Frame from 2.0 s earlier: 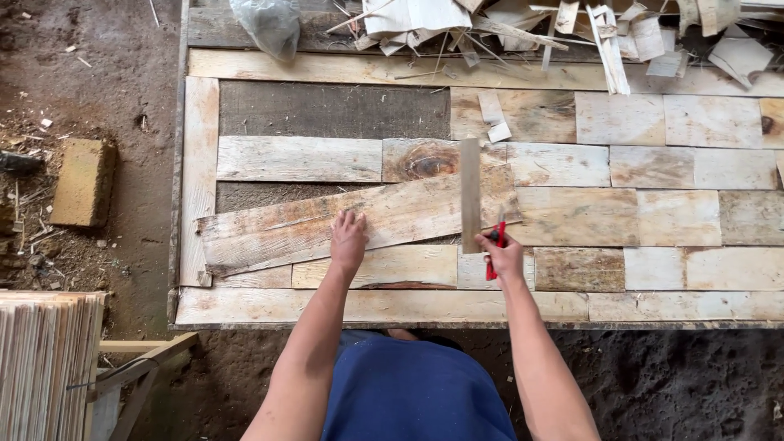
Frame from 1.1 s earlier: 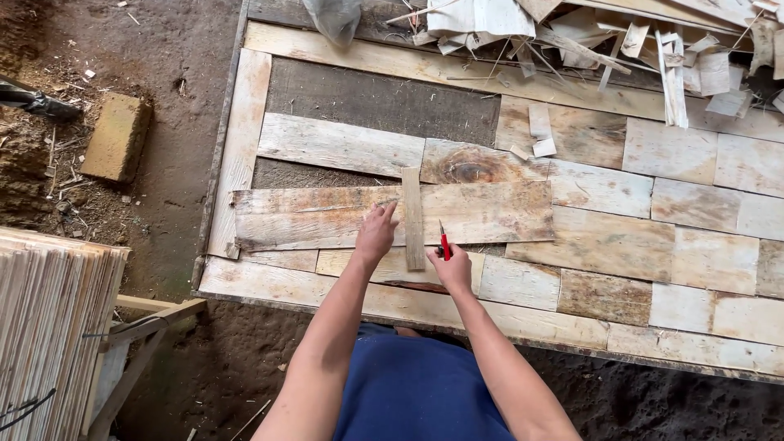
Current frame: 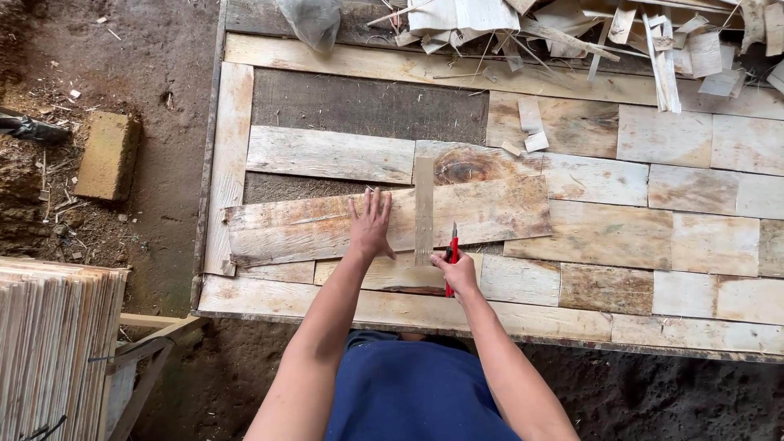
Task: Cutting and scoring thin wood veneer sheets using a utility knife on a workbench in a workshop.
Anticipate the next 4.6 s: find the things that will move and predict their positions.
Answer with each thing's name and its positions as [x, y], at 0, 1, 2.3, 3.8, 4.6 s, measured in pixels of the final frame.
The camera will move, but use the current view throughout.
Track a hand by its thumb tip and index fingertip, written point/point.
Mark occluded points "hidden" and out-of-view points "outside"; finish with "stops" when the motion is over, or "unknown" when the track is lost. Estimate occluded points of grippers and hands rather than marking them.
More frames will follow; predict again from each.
long stained wood veneer sheet: [387, 222] [399, 229] [391, 246] stops
narrow wooden straightedge: [424, 211] [444, 204] [405, 240] stops
red utility knife: [452, 261] [466, 264] [443, 280] [441, 277] [437, 271]
left hand: [395, 261]/[390, 196] [396, 269]/[395, 203] [411, 265]/[404, 226] stops
right hand: [430, 257]/[441, 259] [445, 253]/[457, 256] [420, 282]/[432, 280] stops

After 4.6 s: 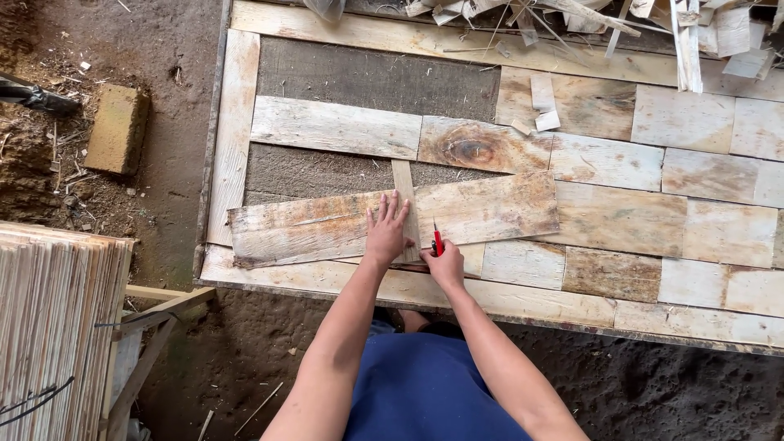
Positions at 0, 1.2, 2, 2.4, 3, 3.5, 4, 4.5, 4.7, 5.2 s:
red utility knife: [439, 247] [420, 206] [421, 213] [426, 243] [430, 266] [427, 206] [421, 201] [422, 226] [426, 247] [436, 264]
right hand: [420, 254]/[430, 253] [419, 209]/[423, 219] [417, 217]/[423, 226] [422, 249]/[429, 256] [428, 271]/[433, 283] [427, 211]/[431, 214] [415, 206]/[423, 212] [416, 232]/[427, 237] [421, 252]/[430, 257] [430, 271]/[439, 276]

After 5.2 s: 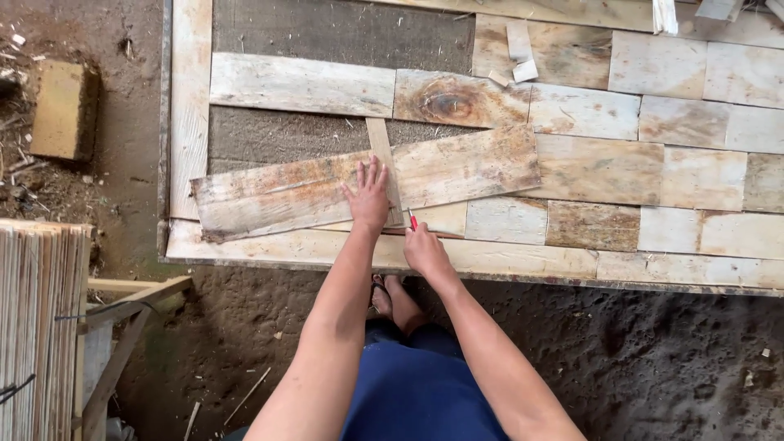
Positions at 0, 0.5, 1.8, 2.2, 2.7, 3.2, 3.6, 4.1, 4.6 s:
red utility knife: [414, 224] [403, 168] [407, 215] [410, 224] [403, 171] [396, 161] [400, 182] [407, 219] [410, 226]
right hand: [408, 231]/[418, 237] [399, 174]/[408, 179] [402, 220]/[411, 224] [404, 228]/[415, 234] [398, 178]/[406, 185] [389, 169]/[399, 174] [396, 189]/[406, 194] [404, 224]/[413, 229] [404, 233]/[413, 238]

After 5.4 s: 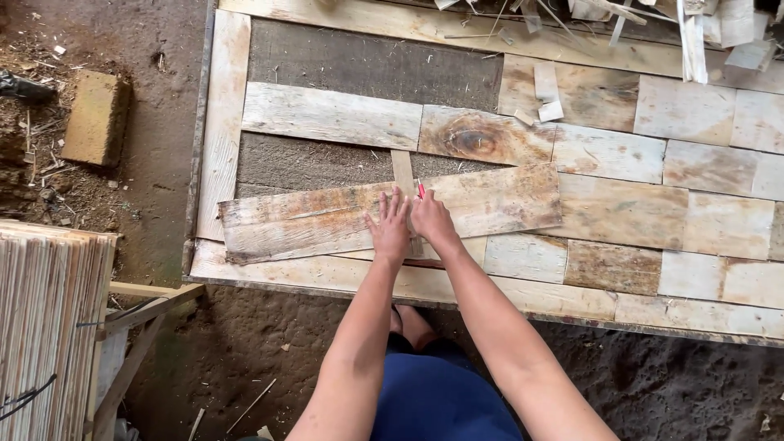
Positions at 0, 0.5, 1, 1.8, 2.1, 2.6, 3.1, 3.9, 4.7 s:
narrow wooden straightedge: [405, 202] [406, 202] [406, 203] [408, 207] [408, 206] [407, 202] [409, 203] [411, 208] [495, 200]
red utility knife: [421, 192] [417, 191] [419, 206] [432, 269] [437, 248] [421, 193] [424, 205] [440, 268] [528, 245]
right hand: [415, 200]/[424, 203] [411, 198]/[420, 202] [413, 210]/[424, 214] [423, 268]/[432, 271] [428, 247]/[436, 250] [413, 198]/[421, 204] [416, 211]/[426, 214] [421, 270]/[434, 272] [490, 249]/[509, 243]

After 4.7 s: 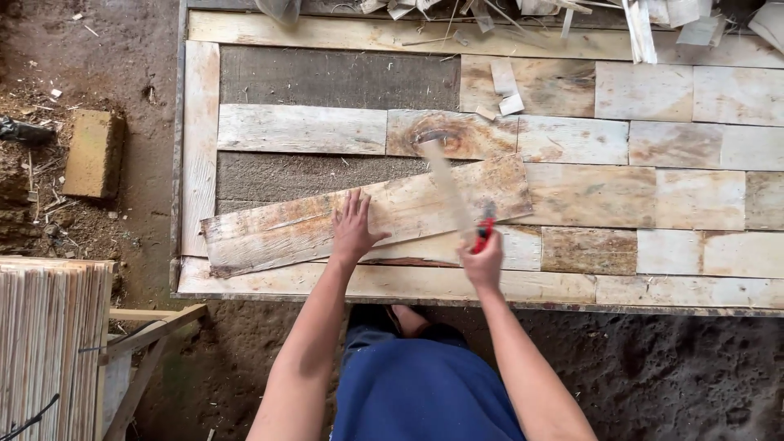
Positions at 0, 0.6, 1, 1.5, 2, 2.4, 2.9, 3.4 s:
long stained wood veneer sheet: [368, 217] [370, 214] [367, 214] [372, 213] [366, 214] [387, 212] [383, 216] [385, 209]
narrow wooden straightedge: [450, 194] [581, 193] [578, 200] stops
red utility knife: [483, 233] [563, 222] [554, 238] stops
left hand: [390, 238]/[370, 198] [386, 242]/[373, 185] [384, 230]/[374, 184] [386, 194]/[373, 188] [379, 165]/[373, 189] [397, 162]/[388, 188] [393, 157]/[382, 183] [397, 152]/[386, 180]
right hand: [459, 243]/[477, 235] [549, 235]/[564, 235] [517, 194]/[533, 190] [540, 175]/[539, 189] [547, 162]/[537, 178] [422, 160]/[430, 165] [418, 153]/[433, 182] [424, 148]/[435, 176]

